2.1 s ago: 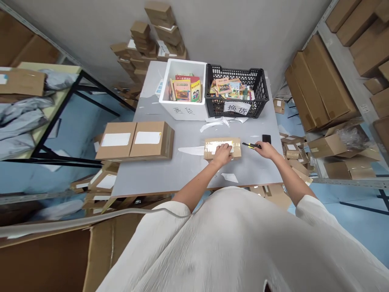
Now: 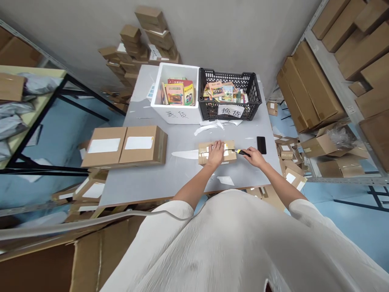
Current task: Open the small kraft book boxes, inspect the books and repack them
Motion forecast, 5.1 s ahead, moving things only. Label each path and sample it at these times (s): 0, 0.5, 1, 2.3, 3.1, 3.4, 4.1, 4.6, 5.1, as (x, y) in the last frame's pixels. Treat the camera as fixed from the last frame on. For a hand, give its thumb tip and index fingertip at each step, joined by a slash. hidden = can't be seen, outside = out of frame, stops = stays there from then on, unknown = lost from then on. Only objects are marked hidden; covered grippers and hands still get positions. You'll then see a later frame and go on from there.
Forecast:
black and yellow utility knife: (243, 152) (246, 147) (231, 142) (234, 143) (239, 149) (240, 150) (240, 152) (241, 157) (241, 152)
left hand: (223, 152)/(225, 141) (222, 152)/(225, 143) (223, 161)/(222, 150) (225, 165)/(227, 147) (223, 163)/(226, 152) (224, 163)/(226, 153) (224, 163)/(227, 153) (224, 163)/(227, 152) (218, 152)/(221, 142)
right hand: (243, 155)/(241, 150) (248, 150)/(246, 145) (233, 146)/(232, 142) (232, 146)/(234, 146) (239, 150)/(240, 153) (242, 151)/(241, 151) (241, 154)/(241, 155) (240, 158)/(242, 159) (242, 151)/(242, 153)

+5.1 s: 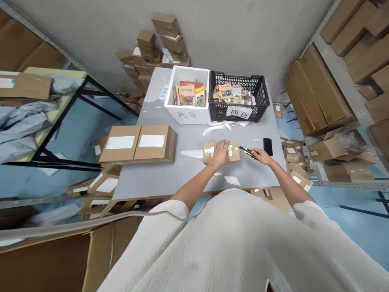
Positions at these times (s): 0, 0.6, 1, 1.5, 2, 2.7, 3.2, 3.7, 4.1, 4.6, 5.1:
small kraft box with white label: (221, 152) (222, 152) (221, 153) (222, 153) (226, 156) (228, 148) (230, 157) (230, 149) stops
black and yellow utility knife: (248, 152) (245, 154) (247, 153) (246, 151) (244, 147) (248, 147) (250, 147) (249, 142) (231, 147) (226, 145) (227, 146)
left hand: (226, 152)/(229, 142) (226, 151)/(228, 143) (226, 151)/(227, 142) (225, 158)/(222, 147) (220, 157)/(214, 148) (219, 159)/(210, 146) (215, 150)/(210, 142) (221, 161)/(226, 153) stops
right hand: (250, 152)/(249, 154) (248, 158)/(244, 153) (249, 156)/(247, 150) (245, 155)/(246, 151) (243, 151)/(244, 147) unknown

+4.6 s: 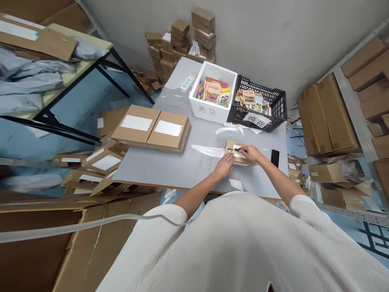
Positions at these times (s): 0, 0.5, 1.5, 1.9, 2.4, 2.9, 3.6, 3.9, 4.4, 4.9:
black and yellow utility knife: (239, 149) (240, 150) (261, 156) (272, 159) (269, 161) (265, 160) (258, 160) (258, 163) (257, 162) (265, 165)
left hand: (230, 166)/(237, 157) (230, 166)/(237, 157) (230, 164)/(235, 156) (233, 162)/(237, 155) (243, 163)/(245, 156) (242, 168)/(244, 158) (238, 168)/(241, 158) (239, 169)/(241, 159) (239, 169)/(241, 159) (243, 160)/(244, 152)
right hand: (238, 150)/(237, 153) (241, 151)/(239, 152) (263, 156)/(261, 158) (275, 160)/(272, 162) (270, 163)/(269, 163) (266, 163)/(264, 162) (262, 161)/(258, 160) (263, 164)/(260, 167) (261, 164)/(257, 165) (265, 166)/(265, 168)

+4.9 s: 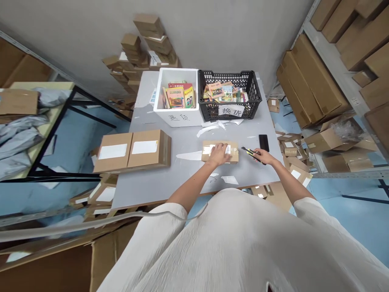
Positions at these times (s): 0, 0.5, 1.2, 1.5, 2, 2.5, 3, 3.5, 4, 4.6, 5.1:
black and yellow utility knife: (252, 153) (245, 155) (244, 155) (250, 151) (233, 144) (232, 149) (236, 148) (236, 144) (238, 150) (238, 149) (242, 154)
left hand: (228, 155)/(227, 146) (227, 150)/(229, 142) (227, 152)/(227, 143) (227, 153)/(227, 143) (226, 163)/(224, 152) (215, 157)/(215, 151) (230, 153)/(222, 143) (220, 161)/(228, 147) (224, 162)/(228, 151) stops
right hand: (251, 154)/(252, 156) (247, 157)/(245, 153) (246, 158)/(245, 153) (251, 155)/(250, 149) (234, 149)/(233, 144) (233, 153)/(233, 149) (235, 151)/(235, 148) (234, 148)/(235, 147) (239, 151)/(241, 154) (242, 148)/(240, 149) (243, 155)/(243, 158)

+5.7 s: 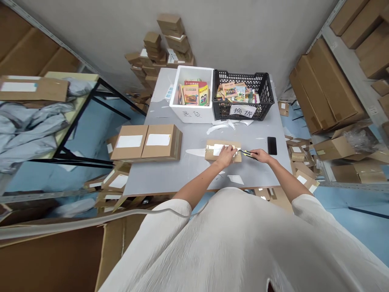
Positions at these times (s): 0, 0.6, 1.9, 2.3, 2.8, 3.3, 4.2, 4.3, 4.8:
small kraft box with white label: (223, 151) (224, 150) (224, 152) (224, 152) (224, 152) (229, 151) (232, 154) stops
black and yellow utility knife: (248, 153) (251, 152) (247, 154) (250, 153) (254, 152) (246, 144) (261, 153) (260, 153) (257, 156)
left hand: (231, 161)/(237, 152) (232, 151)/(235, 142) (232, 150)/(234, 142) (232, 149)/(234, 141) (229, 160)/(226, 147) (221, 152)/(215, 143) (223, 156)/(217, 147) (223, 157)/(217, 147) (223, 161)/(217, 150)
right hand: (250, 155)/(249, 157) (253, 152)/(254, 154) (250, 158)/(248, 153) (252, 157)/(250, 152) (252, 155)/(253, 153) (247, 147)/(247, 145) (256, 154)/(258, 155) (255, 155)/(257, 155) (263, 149)/(263, 151)

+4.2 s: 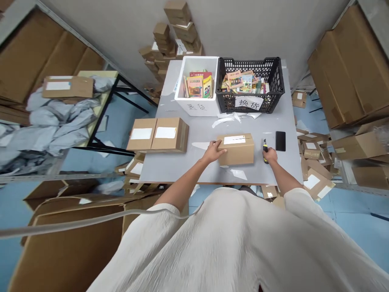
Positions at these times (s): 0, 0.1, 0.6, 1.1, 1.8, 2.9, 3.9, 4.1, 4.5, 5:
small kraft box with white label: (235, 149) (235, 150) (235, 151) (237, 143) (238, 138) (238, 142) stops
left hand: (226, 151)/(221, 141) (226, 151)/(221, 141) (226, 156)/(221, 144) (227, 150)/(220, 137) (228, 150)/(223, 139) (227, 157)/(237, 142) (228, 157)/(230, 132) stops
right hand: (262, 149)/(264, 150) (261, 150)/(264, 151) (270, 145)/(270, 146) (252, 146)/(251, 140) (254, 129)/(254, 125) (245, 142)/(250, 130) (263, 140)/(267, 133) (262, 139)/(264, 132) (238, 144)/(237, 145) (238, 149)/(233, 149)

